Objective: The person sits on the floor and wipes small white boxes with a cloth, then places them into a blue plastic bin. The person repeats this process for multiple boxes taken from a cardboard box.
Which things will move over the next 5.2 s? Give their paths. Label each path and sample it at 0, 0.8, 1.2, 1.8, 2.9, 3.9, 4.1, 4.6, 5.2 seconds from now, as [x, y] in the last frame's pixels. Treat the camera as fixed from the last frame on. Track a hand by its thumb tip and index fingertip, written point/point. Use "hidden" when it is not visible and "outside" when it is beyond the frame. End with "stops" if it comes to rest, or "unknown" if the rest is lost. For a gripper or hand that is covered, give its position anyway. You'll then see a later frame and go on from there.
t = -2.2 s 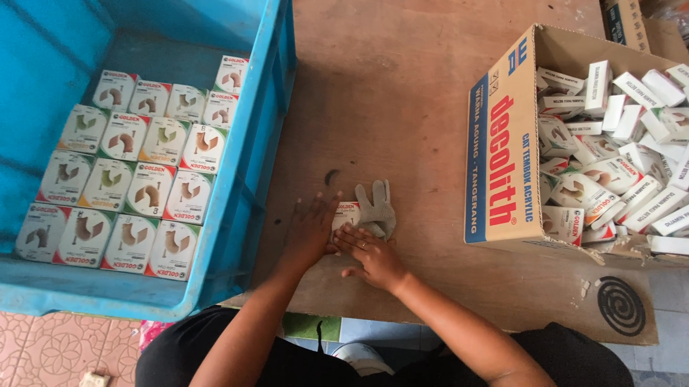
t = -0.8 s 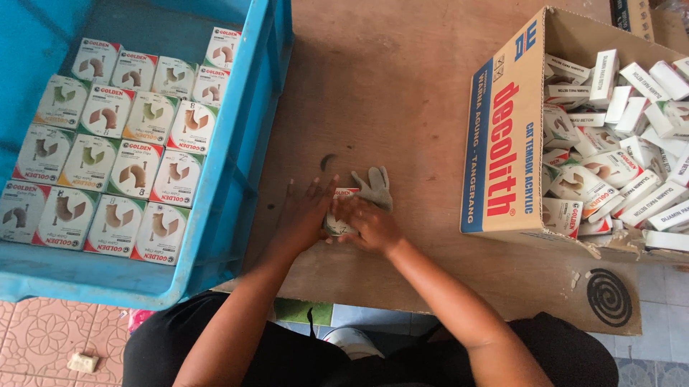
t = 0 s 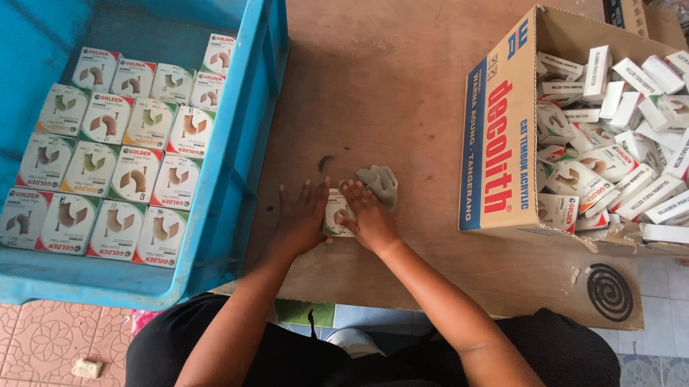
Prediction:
grey cloth glove: [380, 189] [370, 201] [371, 199] [371, 198] [382, 188] [373, 197] [376, 196] [377, 190] [385, 188]
right hand: [333, 220]/[343, 187] [320, 260]/[325, 216] [319, 253]/[326, 214] [324, 245]/[327, 213] [337, 218]/[343, 190] [326, 253]/[326, 219] [345, 246]/[340, 224] [335, 233]/[336, 204] [334, 224]/[341, 193]

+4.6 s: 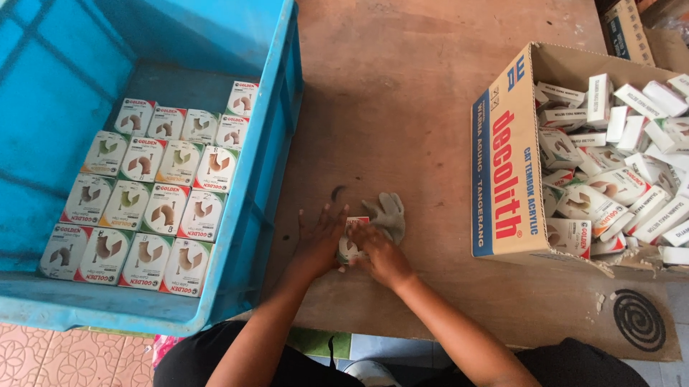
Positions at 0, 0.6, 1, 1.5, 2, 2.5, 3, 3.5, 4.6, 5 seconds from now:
small white Golden box: [354, 240] [353, 242] [348, 242] [354, 244] [356, 242] [355, 242] [356, 255] [376, 251] [376, 177] [416, 72]
left hand: [342, 271]/[347, 207] [343, 272]/[343, 203] [344, 271]/[340, 206] [341, 273]/[349, 208] [341, 266]/[349, 218] [341, 266]/[350, 222] [342, 286]/[350, 234] [359, 290]/[361, 230] [363, 227]/[363, 144] [402, 145]/[396, 5]
right hand: [348, 261]/[349, 232] [346, 252]/[352, 222] [336, 247]/[343, 215] [349, 249]/[353, 222] [352, 272]/[353, 220] [359, 271]/[351, 222] [367, 285]/[353, 238] [393, 284]/[375, 234] [395, 214]/[371, 152] [452, 140]/[411, 15]

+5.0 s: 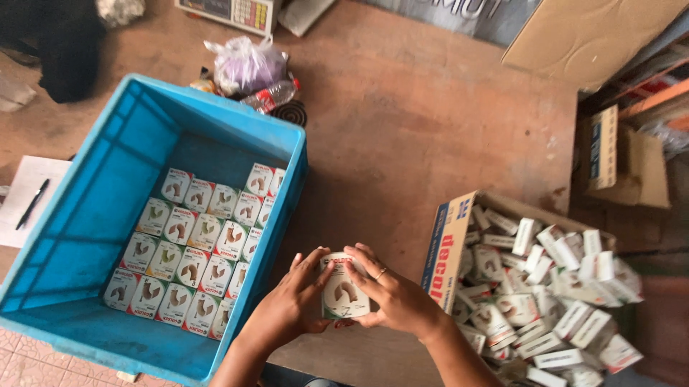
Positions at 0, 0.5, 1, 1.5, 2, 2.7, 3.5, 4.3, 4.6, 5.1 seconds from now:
small white Golden box: [344, 287] [269, 226] [223, 175] [231, 163] [238, 172] stops
left hand: [331, 324]/[336, 260] [252, 263]/[253, 198] [210, 199]/[215, 159] [217, 175]/[224, 146] [223, 174]/[233, 157] [228, 178]/[234, 157] [237, 200]/[230, 169] [236, 251]/[222, 211] [231, 250]/[207, 205] [250, 257]/[224, 223]
right hand: [362, 320]/[344, 265] [281, 257]/[266, 201] [235, 192]/[216, 152] [236, 177]/[228, 145] [243, 181]/[242, 158] [250, 171]/[243, 155] [246, 189]/[245, 163] [247, 224]/[239, 188] [248, 227]/[235, 188] [261, 237]/[234, 194]

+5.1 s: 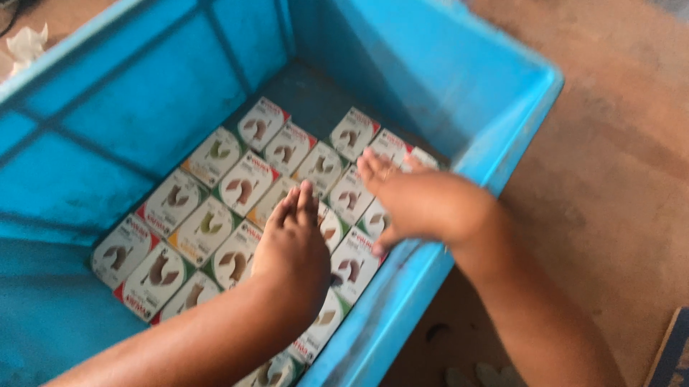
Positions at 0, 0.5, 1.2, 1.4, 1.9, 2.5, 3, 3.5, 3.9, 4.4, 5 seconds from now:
left hand: [339, 283]/[316, 206] [349, 236]/[316, 153] outside outside outside outside outside outside outside outside outside
right hand: [380, 257]/[358, 159] [346, 211]/[341, 134] outside outside outside outside outside outside outside outside outside

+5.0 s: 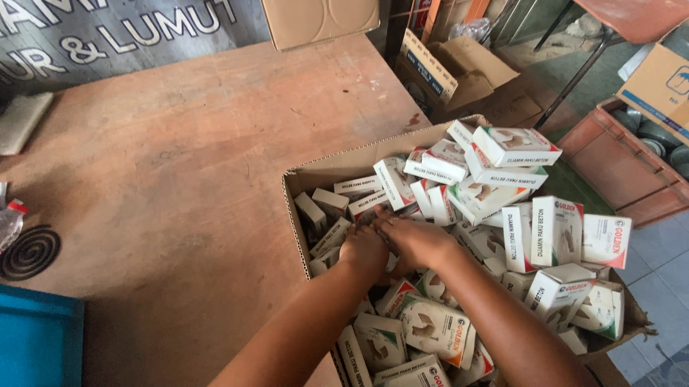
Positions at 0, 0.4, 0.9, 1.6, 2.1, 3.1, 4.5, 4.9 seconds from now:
small white Golden box: [388, 254] [389, 255] [396, 284] outside outside outside outside outside
left hand: [383, 253]/[372, 243] [394, 287]/[373, 237] [388, 326]/[374, 247] outside outside outside outside outside
right hand: [394, 287]/[375, 222] [397, 284]/[389, 228] [402, 339]/[394, 239] outside outside outside outside outside

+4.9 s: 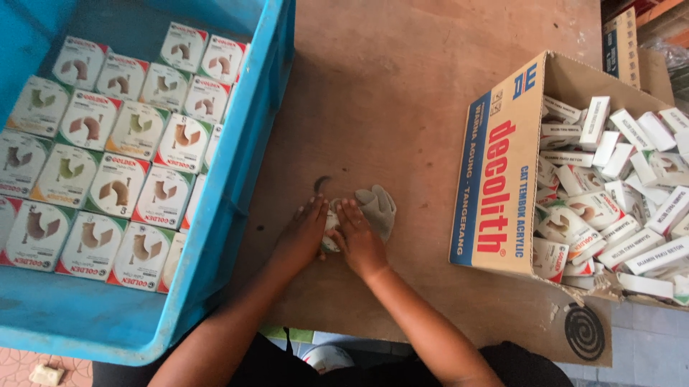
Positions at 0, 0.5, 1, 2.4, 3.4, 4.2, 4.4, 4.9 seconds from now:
right hand: [329, 231]/[337, 208] [318, 242]/[328, 206] [310, 257]/[324, 213] [327, 280]/[327, 241] [316, 276]/[321, 239] [326, 233]/[338, 204] [321, 271]/[336, 230] [318, 257]/[337, 217]

